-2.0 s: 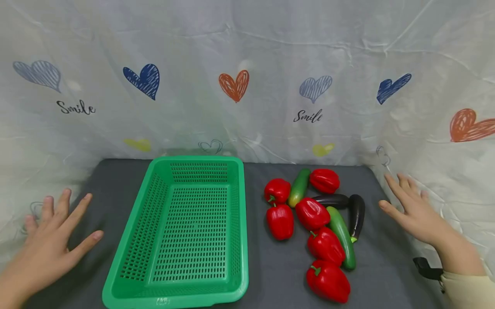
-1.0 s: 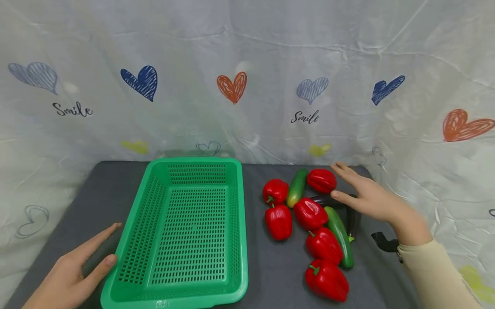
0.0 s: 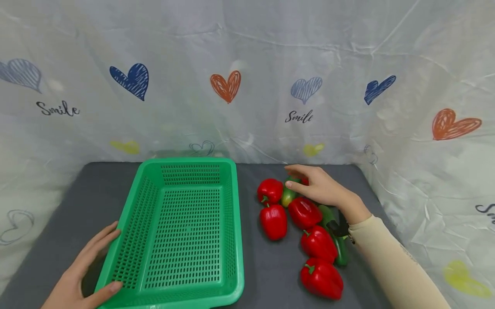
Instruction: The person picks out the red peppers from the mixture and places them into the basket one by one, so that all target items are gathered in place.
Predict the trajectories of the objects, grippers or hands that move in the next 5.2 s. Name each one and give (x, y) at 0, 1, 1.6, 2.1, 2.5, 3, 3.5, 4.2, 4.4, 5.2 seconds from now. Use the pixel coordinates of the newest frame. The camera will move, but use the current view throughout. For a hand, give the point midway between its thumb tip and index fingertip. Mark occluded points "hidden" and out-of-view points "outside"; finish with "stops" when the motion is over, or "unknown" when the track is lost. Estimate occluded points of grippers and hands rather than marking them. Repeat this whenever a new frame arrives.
red bell pepper: (270, 191) (270, 190) (268, 185) (265, 177) (256, 171) (244, 168) (225, 164) (202, 164) (197, 164) (175, 169)
right hand: (283, 178) (267, 188) (267, 181) (264, 173) (256, 166) (243, 162) (226, 158) (203, 159) (198, 158) (174, 163)

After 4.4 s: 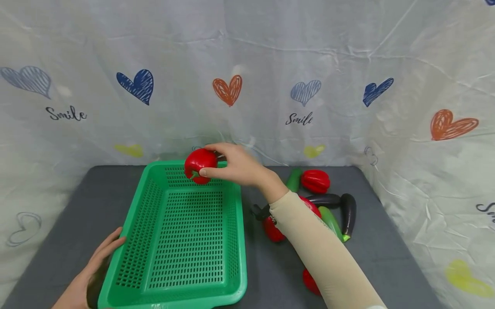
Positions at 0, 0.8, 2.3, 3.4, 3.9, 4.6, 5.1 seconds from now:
red bell pepper: (200, 166) (179, 170) (164, 188) (170, 195) stops
right hand: (201, 160) (178, 164) (160, 187) (165, 193) (165, 191) (163, 186) (166, 183)

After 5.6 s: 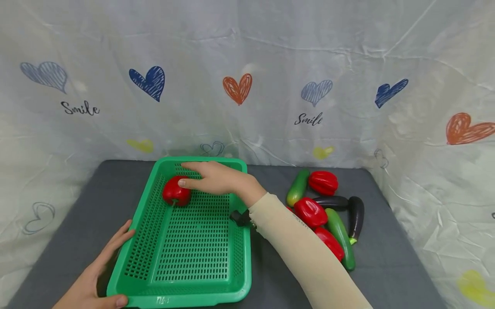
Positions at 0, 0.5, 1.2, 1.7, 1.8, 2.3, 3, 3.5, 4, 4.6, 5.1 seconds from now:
right hand: (178, 175) (189, 173) (220, 172) (238, 168) (241, 168) (259, 175) (275, 186) (287, 193) (298, 200) (303, 208) (308, 211)

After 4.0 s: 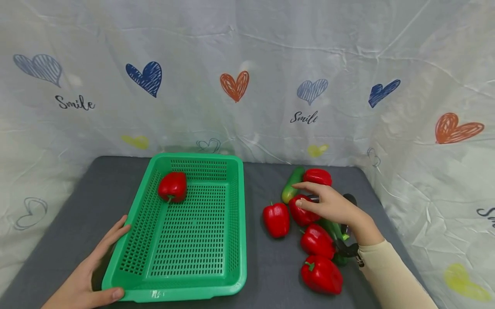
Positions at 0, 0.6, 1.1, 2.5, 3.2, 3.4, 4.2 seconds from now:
red bell pepper: (306, 210) (306, 210) (310, 211) (306, 207) (305, 201) (304, 199) (298, 190)
right hand: (293, 197) (298, 205) (303, 207) (303, 207) (302, 200) (301, 198) (295, 188)

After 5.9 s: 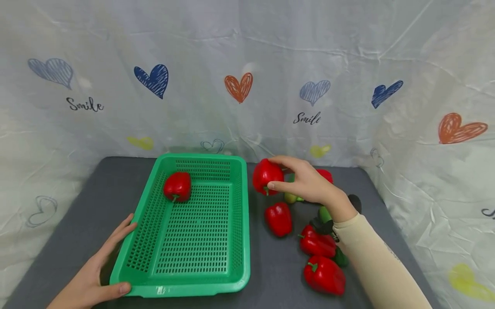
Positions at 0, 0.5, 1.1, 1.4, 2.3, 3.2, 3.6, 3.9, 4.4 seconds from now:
red bell pepper: (268, 177) (257, 175) (248, 171) (242, 169) (226, 166) (208, 168) (201, 169) (198, 170) (195, 170)
right hand: (267, 173) (256, 171) (247, 167) (240, 166) (223, 162) (204, 163) (195, 164) (192, 164) (190, 166)

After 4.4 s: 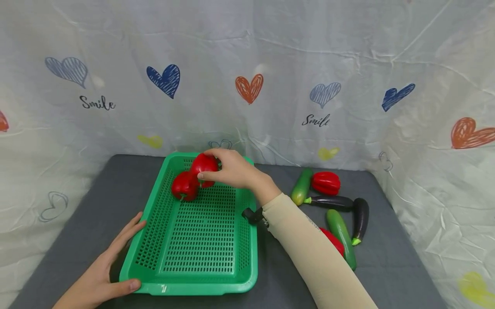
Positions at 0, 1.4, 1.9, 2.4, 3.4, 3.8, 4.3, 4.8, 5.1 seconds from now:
red bell pepper: (204, 170) (209, 179) (210, 181) (211, 183) (211, 189) stops
right hand: (199, 165) (202, 174) (204, 175) (204, 180) (203, 185) (203, 185) (203, 184) (203, 184) (203, 180)

